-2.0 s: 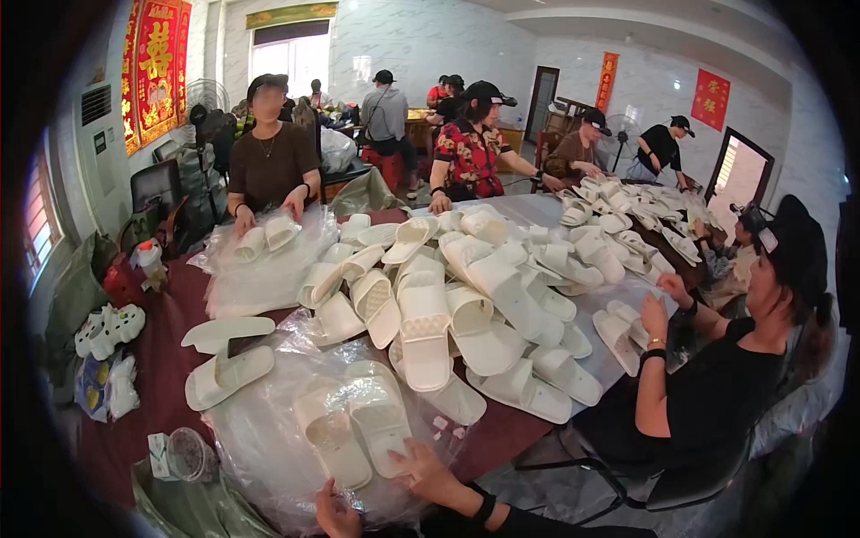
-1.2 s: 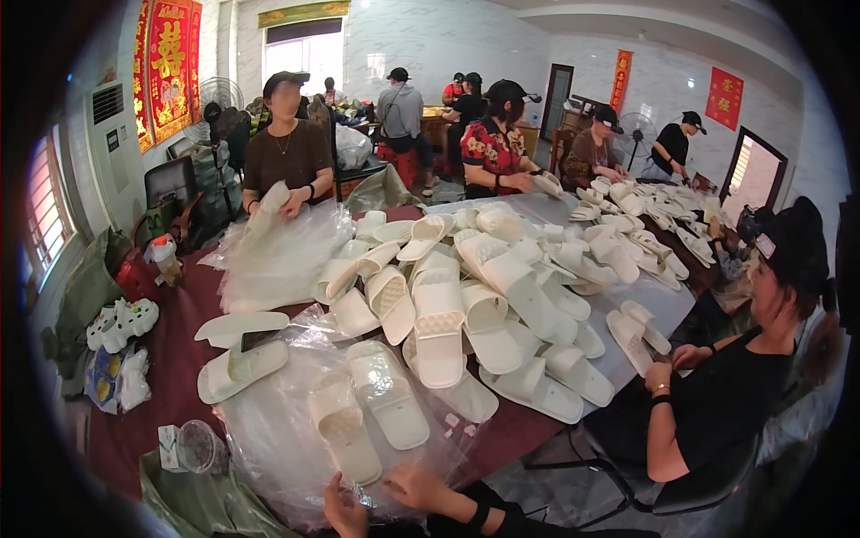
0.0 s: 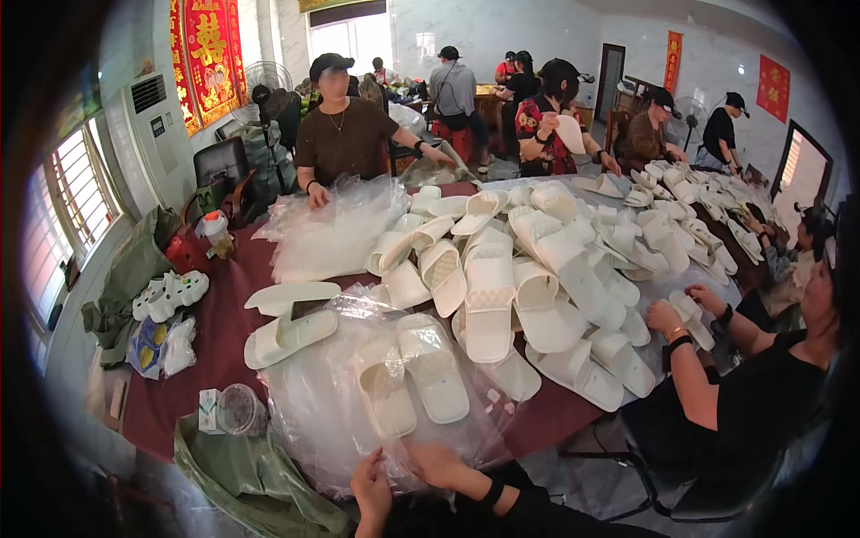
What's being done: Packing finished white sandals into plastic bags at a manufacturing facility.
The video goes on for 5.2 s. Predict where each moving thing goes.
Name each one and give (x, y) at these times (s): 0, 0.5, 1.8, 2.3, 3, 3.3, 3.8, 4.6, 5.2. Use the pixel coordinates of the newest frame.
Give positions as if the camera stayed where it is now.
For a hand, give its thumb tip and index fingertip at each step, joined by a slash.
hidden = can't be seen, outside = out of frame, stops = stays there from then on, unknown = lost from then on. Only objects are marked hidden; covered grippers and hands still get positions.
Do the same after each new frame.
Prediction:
pair of white sandals in clear plastic bag: (410, 382) (417, 384) (309, 494) (259, 528) hidden hidden hidden hidden hidden
pair of white sandals: (489, 296) (489, 296) (489, 296) (489, 296) (489, 296) (489, 296) (489, 296) (526, 280) (543, 277)
green woven sack: (249, 477) (249, 477) (252, 508) (237, 488) (257, 483) stops
left hand: (377, 473)/(377, 450) (402, 467)/(407, 447) outside (208, 531)/(216, 520) (350, 470)/(333, 445) (404, 456)/(396, 430) (406, 449)/(396, 422) (406, 446)/(394, 421) unknown
right hand: (409, 469)/(405, 444) (436, 464)/(423, 420) (383, 504)/(370, 502) outside/(276, 484) (401, 472)/(387, 440) (428, 460)/(417, 433) (497, 340)/(499, 310) (529, 283)/(531, 270) (542, 269)/(541, 260)

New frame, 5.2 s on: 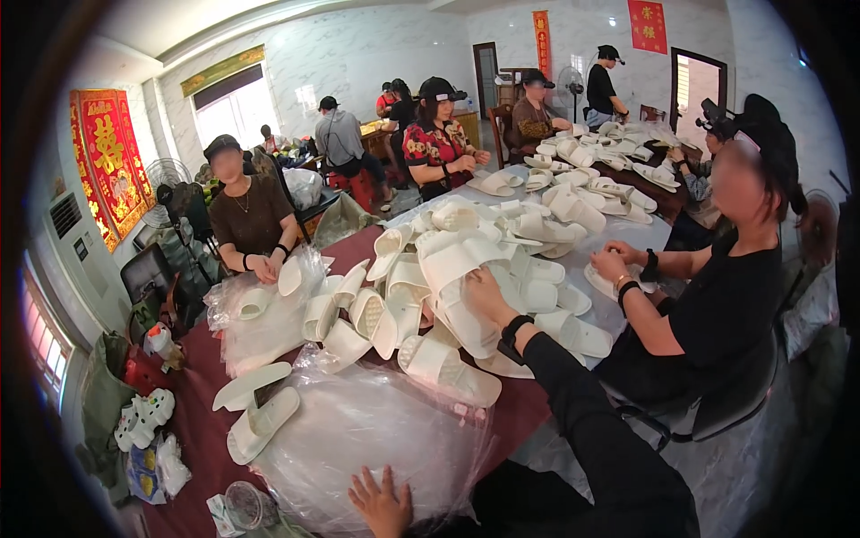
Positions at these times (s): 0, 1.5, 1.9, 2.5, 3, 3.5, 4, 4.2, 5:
pair of white sandals: (464, 289) (461, 495) (464, 503) (486, 519) (497, 475) (468, 479) (461, 484) (469, 477) (450, 484)
clear plastic bag: (370, 441) (370, 441) (370, 441) (361, 442) (366, 436) (368, 448) (359, 450) (362, 447) (354, 454)
right hand: (460, 283)/(456, 275) (508, 516)/(476, 501) (511, 519)/(480, 504) (544, 527)/(507, 522) (531, 503)/(509, 486) (484, 517)/(476, 499) (486, 520)/(473, 504) (488, 516)/(477, 498) (467, 525)/(461, 506)

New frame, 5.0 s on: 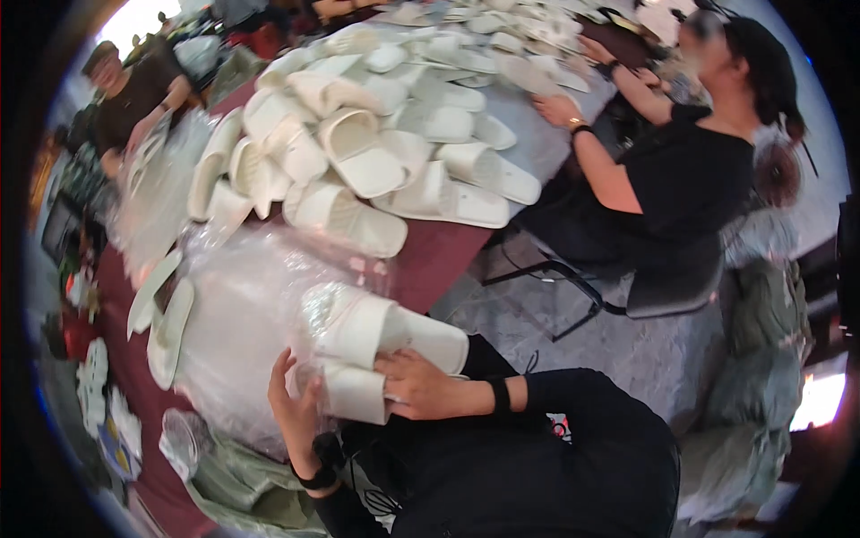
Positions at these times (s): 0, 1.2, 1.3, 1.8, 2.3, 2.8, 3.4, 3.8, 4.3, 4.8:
pair of white sandals: (365, 356) (366, 344) (364, 342) (354, 347) (333, 325) (323, 280) (299, 295) (281, 329) (289, 356) (278, 459)
clear plastic bag: (269, 330) (274, 314) (275, 314) (274, 323) (283, 321) (305, 299) (297, 303) (290, 331) (312, 353) (296, 437)
green woven sack: (249, 487) (249, 487) (249, 487) (249, 487) (249, 487) (249, 487) (249, 487) (249, 487) (249, 487) (233, 477)
left hand: (310, 376)/(290, 352) (311, 382)/(291, 353) (308, 381)/(287, 354) (316, 374)/(315, 373) (327, 391)/(326, 394) (376, 394)/(350, 404) (347, 392)/(303, 376) (296, 399)/(274, 384) (381, 422)/(361, 405) (265, 494)/(261, 487)
right hand: (392, 407)/(381, 385) (373, 402)/(373, 377) (371, 402)/(371, 377) (373, 406)/(367, 384) (346, 388)/(348, 367) (348, 370)/(341, 342) (305, 342)/(295, 313) (383, 419)/(387, 364) (358, 362)/(345, 333) (362, 418)/(340, 388)

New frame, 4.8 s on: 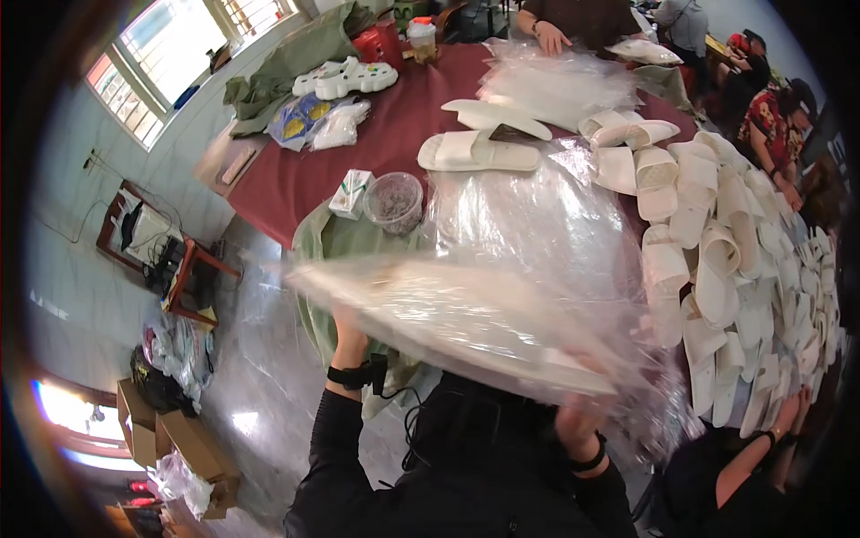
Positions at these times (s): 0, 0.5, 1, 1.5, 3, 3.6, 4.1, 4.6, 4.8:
pair of white sandals: (464, 323) (345, 318) hidden hidden hidden hidden hidden hidden hidden
clear plastic bag: (484, 330) (363, 316) hidden hidden hidden hidden hidden hidden hidden
pair of white sandals: (718, 273) (718, 273) (718, 273) (718, 273) (718, 273) (719, 264) (746, 256) (788, 260) (774, 232)
green woven sack: (352, 256) (354, 272) (358, 262) (369, 270) (380, 286) stops
left hand: (349, 292)/(352, 285) (350, 334)/(344, 318) (314, 320)/(310, 316) (406, 319)/(407, 307) (564, 346)/(573, 321) stops
right hand: (560, 392)/(576, 361) (399, 354)/(402, 327) (392, 347)/(390, 320) (483, 322)/(490, 293) (682, 304)/(700, 281) (715, 290)/(729, 274) (748, 310)/(757, 304) (789, 331)/(793, 313) (790, 325)/(791, 298)

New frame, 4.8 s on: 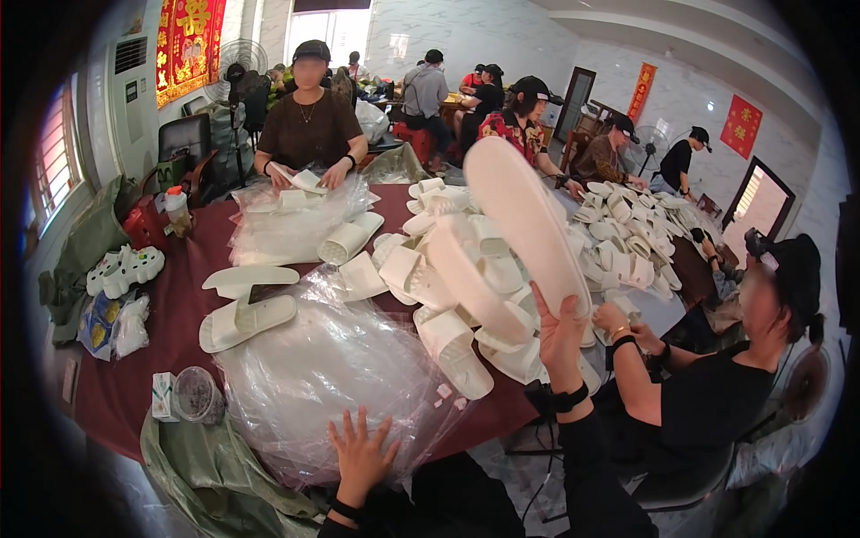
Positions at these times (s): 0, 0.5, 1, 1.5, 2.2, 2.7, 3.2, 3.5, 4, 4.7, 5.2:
pair of white sandals: (508, 249) (417, 291) (361, 386) (358, 388) (362, 388) (397, 389) (399, 392) (411, 384) (418, 385) (415, 384) (412, 432)
left hand: (397, 443)/(389, 420) (397, 443)/(390, 419) (398, 446)/(381, 420) (398, 448)/(383, 423) (399, 449)/(384, 424) (392, 446)/(381, 417) (393, 446)/(382, 422) (394, 449)/(385, 428) (393, 450)/(385, 427) (391, 445)/(383, 422) (349, 444)/(337, 421)
right hand: (576, 295)/(566, 275) (520, 332)/(498, 308) (394, 437)/(373, 419) (383, 421)/(377, 401) (346, 405)/(341, 381) (390, 414)/(391, 385) (390, 414)/(394, 381) (399, 417)/(403, 383) (411, 416)/(410, 389) (402, 398)/(407, 380) (433, 475)/(422, 437)

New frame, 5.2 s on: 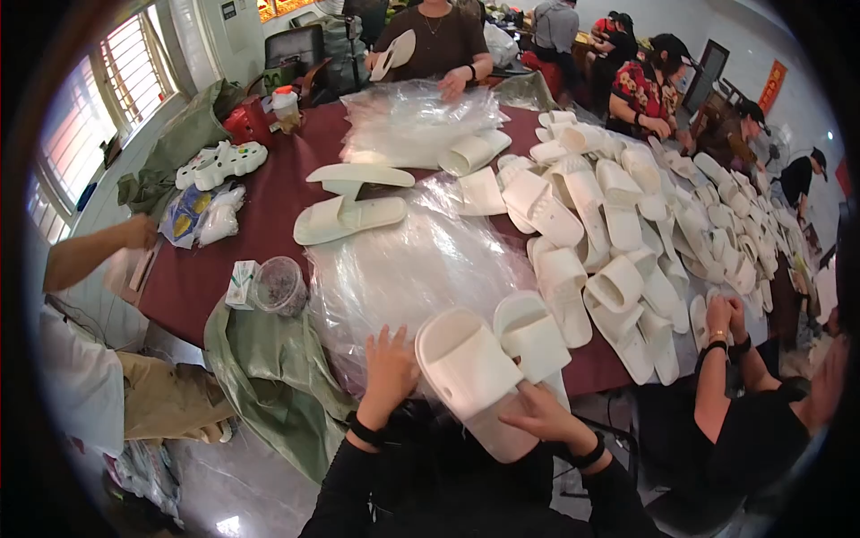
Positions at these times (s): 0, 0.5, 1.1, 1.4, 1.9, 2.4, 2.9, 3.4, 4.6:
pair of white sandals: (497, 366) (515, 322) (451, 419) (436, 409) (468, 359) (469, 357) (488, 336) (479, 316) (458, 317)
clear plastic bag: (403, 289) (409, 295) (392, 306) (400, 299) (391, 300) (392, 306) (383, 323) (416, 312) (424, 316)
left hand: (425, 361)/(420, 335) (407, 354)/(411, 335) (404, 342)/(407, 328) (409, 334)/(410, 319) (404, 332)/(407, 308) (439, 349)/(444, 321) (470, 379)/(481, 349) (441, 367)/(429, 330) (430, 383)/(411, 341)
right hand: (499, 416)/(502, 373) (485, 375)/(501, 342) (502, 459)/(470, 420) (499, 448)/(468, 413) (484, 404)/(485, 377) (455, 392)/(461, 372) (471, 375)/(479, 342) (461, 342)/(484, 316) (481, 392)/(494, 354)

